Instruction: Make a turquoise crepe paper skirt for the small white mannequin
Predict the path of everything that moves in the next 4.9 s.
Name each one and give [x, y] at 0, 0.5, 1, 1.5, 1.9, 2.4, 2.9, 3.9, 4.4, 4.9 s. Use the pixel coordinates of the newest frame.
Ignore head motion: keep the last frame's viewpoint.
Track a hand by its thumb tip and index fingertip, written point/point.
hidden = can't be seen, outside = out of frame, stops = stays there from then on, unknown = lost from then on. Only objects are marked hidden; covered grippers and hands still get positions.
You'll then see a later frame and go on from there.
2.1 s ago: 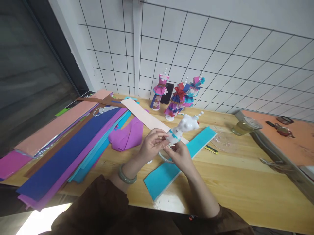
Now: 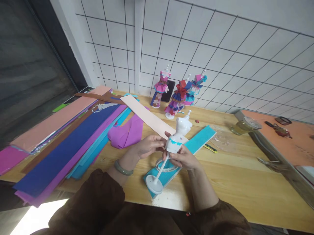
small white mannequin on a stand: [175, 142] [174, 143] [173, 144] [174, 144] [174, 143] [174, 143] [173, 144] [174, 142] [175, 133] [176, 130]
roll of white tape: [168, 164] [168, 164] [167, 164] [167, 164] [167, 164] [167, 163] [167, 163] [167, 165] [169, 155] [171, 155]
left hand: [169, 145]/[171, 150] [168, 143]/[173, 148] [169, 146]/[174, 148] [170, 145]/[174, 148] [169, 145]/[170, 150] [168, 145]/[170, 148] [169, 145]/[171, 150] [168, 146]/[169, 150] [161, 133]/[162, 134] [176, 156]/[173, 157]
right hand: [170, 155]/[163, 134] [169, 155]/[162, 136] [168, 157]/[160, 147] [168, 156]/[160, 138] [168, 155]/[160, 138] [168, 155]/[161, 150] [167, 156]/[162, 152] [170, 155]/[161, 137] [170, 142]/[168, 137] [170, 138]/[172, 133]

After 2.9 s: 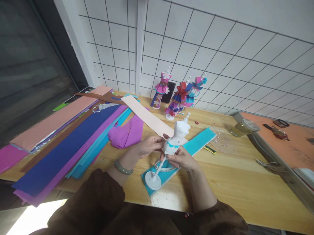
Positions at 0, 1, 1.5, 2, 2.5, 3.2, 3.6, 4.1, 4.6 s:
small white mannequin on a stand: [173, 145] [174, 143] [175, 134] [176, 131] [175, 131] [166, 125] [166, 126] [171, 132] [165, 125]
roll of white tape: [166, 164] [166, 166] [169, 156] [171, 156] [170, 151] [170, 150] [172, 149] [168, 148] [169, 147]
left hand: [169, 146]/[171, 151] [168, 147]/[169, 151] [161, 134]/[162, 135] [176, 157]/[173, 158] [171, 142]/[169, 140] [161, 132]/[161, 136] [160, 133]/[161, 135] [160, 138]/[160, 138] [157, 131]/[159, 135]
right hand: [167, 157]/[162, 153] [169, 155]/[161, 138] [170, 143]/[168, 138] [170, 139]/[172, 134] [168, 140]/[171, 133] [170, 140]/[169, 134] [170, 139]/[169, 134] [168, 144]/[166, 134] [169, 145]/[165, 142]

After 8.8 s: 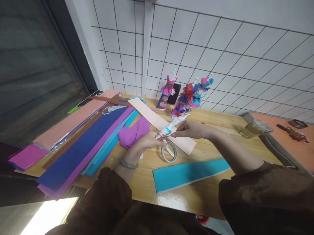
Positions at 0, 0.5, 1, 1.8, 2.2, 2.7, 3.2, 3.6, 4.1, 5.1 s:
small white mannequin on a stand: [167, 130] [168, 130] [165, 128] [162, 125] [163, 125] [162, 124] [160, 123] [160, 122] [155, 118] [164, 122]
roll of white tape: [169, 152] [169, 152] [169, 152] [169, 152] [169, 152] [169, 152] [171, 149] [185, 146] [205, 126] [199, 126]
yellow-green thread snips: hidden [170, 136] [170, 138] [198, 136] [203, 140] stops
left hand: [168, 145]/[164, 143] [167, 146]/[165, 143] [167, 145]/[163, 142] [166, 142]/[160, 139] [165, 143]/[161, 139] [166, 142]/[160, 139] [167, 140]/[161, 139] [167, 140]/[161, 138] [162, 132]/[159, 132] [170, 137]/[165, 138]

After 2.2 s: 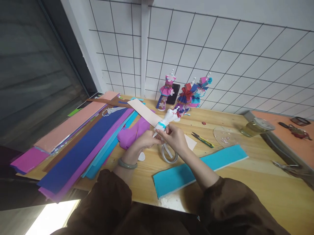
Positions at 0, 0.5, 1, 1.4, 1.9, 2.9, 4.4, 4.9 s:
small white mannequin on a stand: [162, 125] [161, 125] [160, 123] [159, 123] [154, 119] [163, 123] [169, 125] [169, 126]
roll of white tape: [169, 153] [169, 153] [171, 150] [185, 146] [205, 125] [198, 126] stops
left hand: [165, 143]/[160, 139] [166, 143]/[160, 140] [166, 140]/[161, 139] [167, 141]/[161, 138] [162, 133]/[158, 133] [170, 137]/[165, 138] [170, 135]/[169, 138] [172, 136]/[167, 140]
right hand: [158, 131]/[168, 135] [171, 134]/[177, 137] [164, 156]/[166, 162] [181, 152]/[188, 161] [200, 131]/[203, 136] [174, 140]/[163, 131] [172, 139]/[177, 139] [173, 138]/[177, 141]

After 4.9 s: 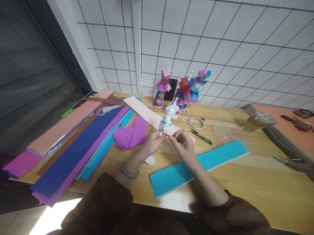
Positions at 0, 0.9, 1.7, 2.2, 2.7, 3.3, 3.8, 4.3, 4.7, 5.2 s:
small white mannequin on a stand: [166, 123] [169, 126] [160, 120] [156, 116] [161, 118] [164, 121] [161, 118] [150, 112] [153, 114] [166, 121]
turquoise crepe paper strip: [200, 165] [200, 165] [200, 165] [200, 165] [200, 161] [203, 160] [205, 159] [200, 150] [202, 148] [209, 154]
left hand: [169, 134]/[164, 138] [171, 139]/[165, 144] [163, 134]/[170, 135] [155, 127]/[161, 127] [159, 126]/[163, 128] [161, 128]/[165, 129] [165, 135]/[164, 128] [155, 129]/[155, 120] [159, 131]/[157, 122] [169, 139]/[167, 130]
right hand: [170, 136]/[175, 139] [169, 136]/[176, 140] [183, 129]/[180, 140] [165, 173]/[162, 167] [159, 170]/[160, 170] [167, 138]/[165, 140] [168, 137]/[166, 135] [178, 134]/[177, 135] [183, 131]/[181, 132] [170, 137]/[166, 135]

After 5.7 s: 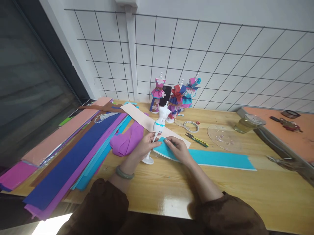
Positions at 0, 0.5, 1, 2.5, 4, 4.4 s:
small white mannequin on a stand: [159, 126] [160, 127] [161, 127] [165, 129] stops
left hand: [163, 143]/[161, 134] [160, 136]/[159, 140] [159, 135]/[159, 137] [165, 144]/[166, 139] stops

